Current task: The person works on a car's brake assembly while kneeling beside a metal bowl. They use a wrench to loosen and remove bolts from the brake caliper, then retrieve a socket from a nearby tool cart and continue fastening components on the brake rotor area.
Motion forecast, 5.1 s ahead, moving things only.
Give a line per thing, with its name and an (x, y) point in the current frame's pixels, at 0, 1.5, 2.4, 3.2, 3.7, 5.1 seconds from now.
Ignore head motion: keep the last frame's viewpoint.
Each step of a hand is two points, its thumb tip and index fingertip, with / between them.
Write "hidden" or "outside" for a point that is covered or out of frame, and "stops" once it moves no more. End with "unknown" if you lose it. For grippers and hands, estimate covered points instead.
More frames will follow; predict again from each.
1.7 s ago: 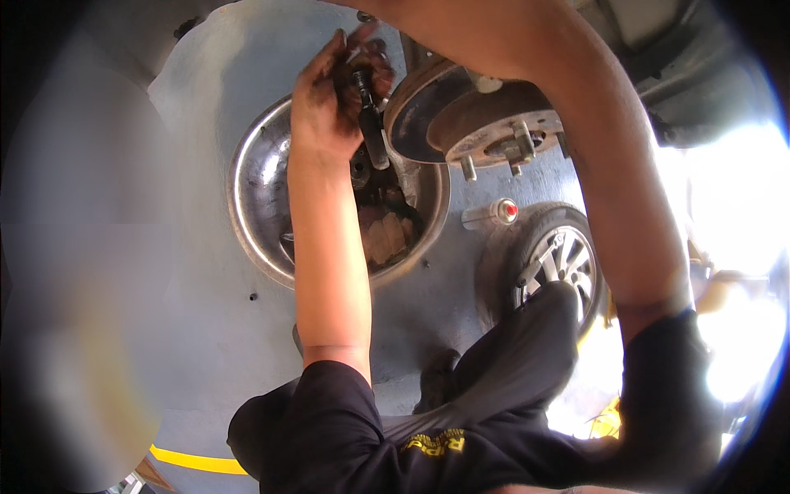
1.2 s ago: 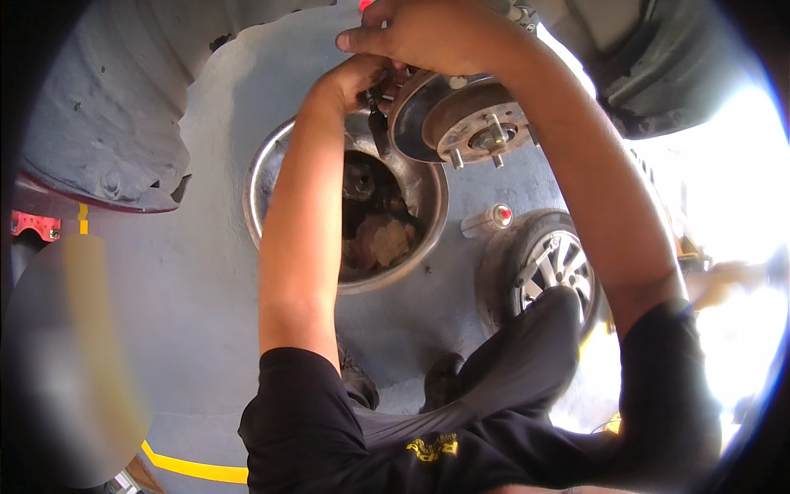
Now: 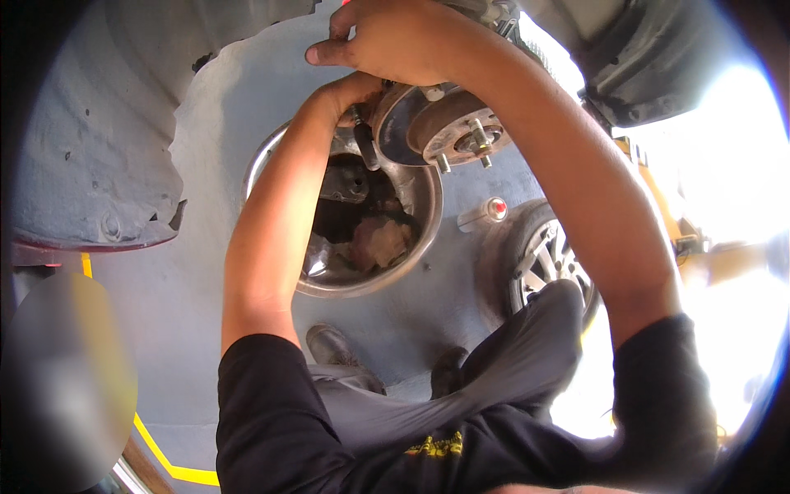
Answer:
dark caliper slide pin: (359, 116) (364, 98) hidden hidden hidden (378, 98)
left hand: (390, 71)/(391, 86) (363, 72)/(357, 97) (348, 97)/(369, 90) (357, 118)/(370, 115) (392, 108)/(402, 98) (348, 89)/(362, 82)
right hand: (317, 55)/(362, 52) (335, 60)/(374, 48) (382, 98)/(387, 92) (376, 102)/(379, 97) (392, 105)/(398, 93) (360, 74)/(371, 64)

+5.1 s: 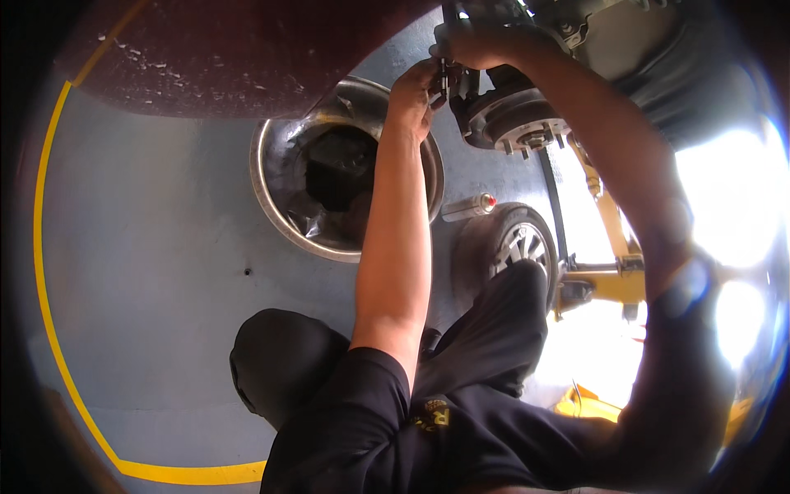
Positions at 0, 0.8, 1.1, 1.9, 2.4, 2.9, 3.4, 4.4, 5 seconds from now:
small black bolt: (248, 270) (248, 270) (248, 270) (248, 270) (248, 270) (248, 270) (248, 270) (248, 270) (270, 269)
left hand: (427, 65)/(439, 64) (445, 86)/(458, 90) (437, 94)/(445, 95) (448, 86)/(456, 87) (447, 90)/(454, 92) (440, 91)/(444, 88) (441, 98)/(448, 95) (308, 161)/(309, 153) (276, 273)/(268, 268)
right hand: (436, 57)/(442, 52) (426, 58)/(444, 53) (424, 62)/(441, 55) (447, 52)/(453, 49) (448, 76)/(453, 72) (420, 66)/(436, 62) (423, 71)/(448, 68) (410, 18)/(422, 15) unknown

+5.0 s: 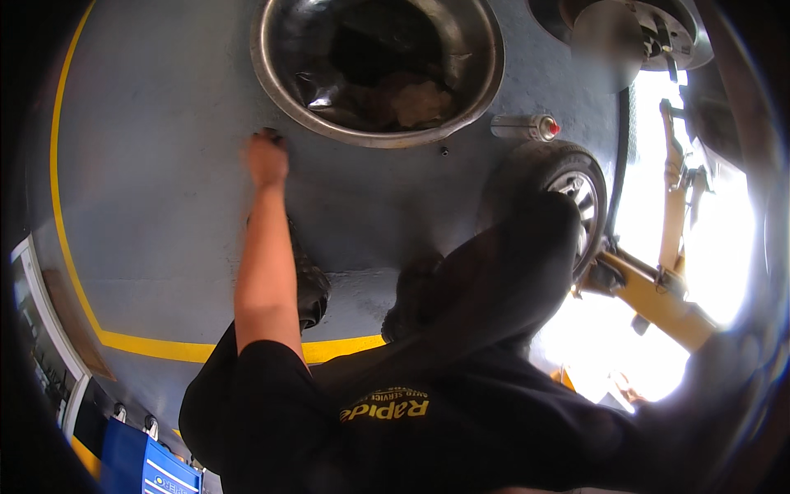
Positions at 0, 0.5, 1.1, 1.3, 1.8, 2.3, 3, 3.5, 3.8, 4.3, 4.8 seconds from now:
small black bolt: (270, 135) (419, 156) hidden hidden hidden hidden hidden hidden hidden hidden hidden
left hand: (281, 140)/(273, 133) (419, 159)/(417, 147) outside outside outside outside outside outside outside outside outside

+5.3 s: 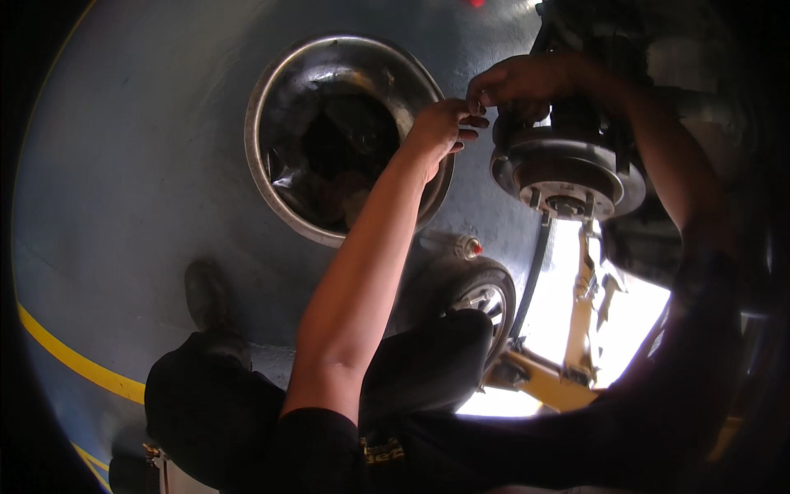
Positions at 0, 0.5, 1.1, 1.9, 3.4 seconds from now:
left hand: (464, 107)/(477, 114) (473, 109)/(486, 106) (467, 111)/(483, 106) (465, 91)/(462, 69) (466, 88)/(454, 69)
right hand: (480, 105)/(469, 110) (490, 63)/(488, 69) (485, 77)/(482, 85) (478, 88)/(483, 104) (481, 51)/(471, 48)

